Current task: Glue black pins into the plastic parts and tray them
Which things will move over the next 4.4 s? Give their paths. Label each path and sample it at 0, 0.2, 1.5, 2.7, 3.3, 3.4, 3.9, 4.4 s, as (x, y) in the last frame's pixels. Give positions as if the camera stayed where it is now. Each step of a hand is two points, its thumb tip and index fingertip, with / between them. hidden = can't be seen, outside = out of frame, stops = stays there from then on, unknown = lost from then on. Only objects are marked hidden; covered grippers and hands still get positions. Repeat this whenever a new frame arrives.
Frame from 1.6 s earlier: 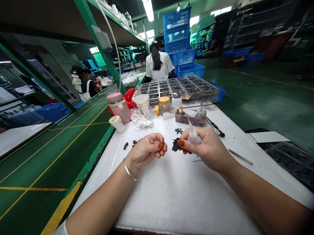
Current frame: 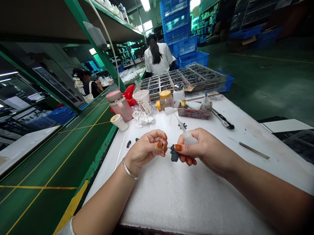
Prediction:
white glue bottle: (189, 139) (189, 139) (187, 142) (186, 144) (185, 144) (185, 144) (189, 135) (185, 136)
black plastic part: (175, 153) (175, 154) (174, 158) (173, 161) (175, 161) (175, 161) (173, 143) (171, 138)
tiny black plastic fitting: (164, 148) (167, 149) (166, 152) (167, 155) (170, 155) (170, 154) hidden hidden
left hand: (164, 144)/(164, 141) (164, 146)/(160, 147) (166, 148)/(162, 148) (169, 151)/(163, 152) (170, 152)/(167, 155) (170, 152)/(167, 154) (171, 142)/(171, 134) (172, 142)/(173, 136)
right hand: (173, 152)/(181, 156) (173, 152)/(182, 156) (174, 157)/(182, 159) (172, 156)/(180, 158) (175, 159)/(181, 160) (174, 157)/(181, 159) (173, 143)/(176, 144) (169, 141)/(174, 143)

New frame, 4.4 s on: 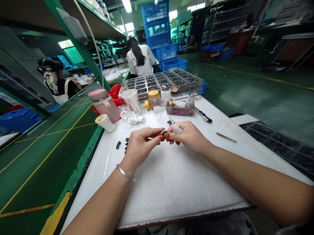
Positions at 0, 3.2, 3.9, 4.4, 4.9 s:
white glue bottle: (177, 129) hidden (191, 144) (179, 116) (181, 127)
thin black pin: hidden hidden hidden (166, 127) (163, 136)
left hand: (165, 136)/(165, 131) (135, 155)/(131, 152) (152, 137)/(156, 131) (148, 137)/(148, 130) (154, 139)/(151, 135)

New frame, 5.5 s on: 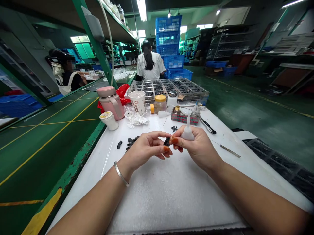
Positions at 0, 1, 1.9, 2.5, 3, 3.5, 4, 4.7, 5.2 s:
white glue bottle: (187, 134) (182, 136) (191, 138) (184, 150) (183, 155) (180, 161) (183, 151) (180, 139) (177, 139)
left hand: (171, 147)/(172, 138) (171, 149)/(176, 154) (165, 143)/(165, 141) (167, 143)/(166, 141) (166, 142)/(165, 142) (168, 145)/(166, 146) (168, 145)/(165, 144) (166, 145)/(165, 141) (165, 147)/(165, 144)
right hand: (173, 139)/(174, 140) (167, 140)/(171, 142) (172, 141)/(175, 141) (177, 145)/(175, 147) (176, 146)/(174, 150) (176, 151)/(170, 156) (174, 146)/(173, 150) (167, 144)/(171, 145) (164, 148)/(171, 147)

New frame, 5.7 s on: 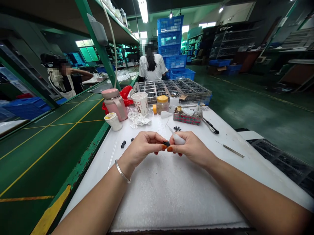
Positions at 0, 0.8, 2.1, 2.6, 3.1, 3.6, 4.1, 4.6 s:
white glue bottle: (178, 139) (195, 127) (192, 128) (193, 128) (192, 129) (192, 129) (192, 129) (198, 122)
left hand: (167, 147)/(167, 145) (160, 144)/(159, 131) stops
right hand: (165, 147)/(172, 147) (184, 132)/(190, 129) (182, 132)/(186, 130) (181, 131)/(186, 130) (181, 132)/(186, 130) (181, 132)/(186, 130) (181, 132)/(186, 131) (194, 119)/(192, 123)

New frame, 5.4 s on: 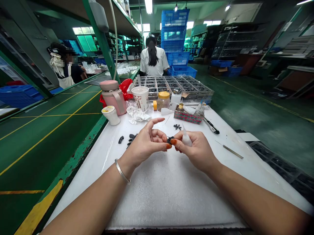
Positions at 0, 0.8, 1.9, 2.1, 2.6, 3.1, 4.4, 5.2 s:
white glue bottle: (186, 139) (233, 113) (201, 134) (199, 135) (196, 141) (195, 141) (190, 139) (191, 140)
black plastic part: (170, 140) (214, 110) (182, 140) (181, 141) (178, 144) (178, 145) (174, 143) (174, 143)
left hand: (172, 145)/(164, 120) (177, 129)/(179, 132) (175, 135)/(171, 133) (173, 137)/(172, 132) (175, 135)/(175, 139) (176, 137)/(175, 140) (174, 135)/(173, 139) (174, 135)/(172, 138)
right hand: (171, 140)/(175, 148) (213, 110)/(212, 122) (184, 137)/(186, 146) (183, 136)/(185, 146) (180, 140)/(182, 149) (180, 141)/(184, 151) (177, 140)/(182, 149) (176, 140)/(180, 148)

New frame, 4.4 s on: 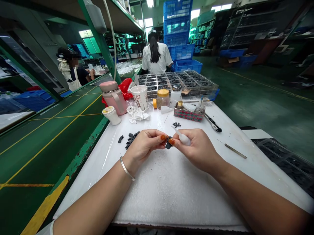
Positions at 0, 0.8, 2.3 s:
white glue bottle: (184, 139) (185, 140) (187, 132)
black plastic part: (168, 143) (167, 143) (168, 133)
left hand: (168, 135)/(168, 139) (167, 135)/(166, 138) (168, 134)/(164, 124)
right hand: (171, 140)/(176, 149) (169, 140)/(174, 148) (170, 133)/(171, 131)

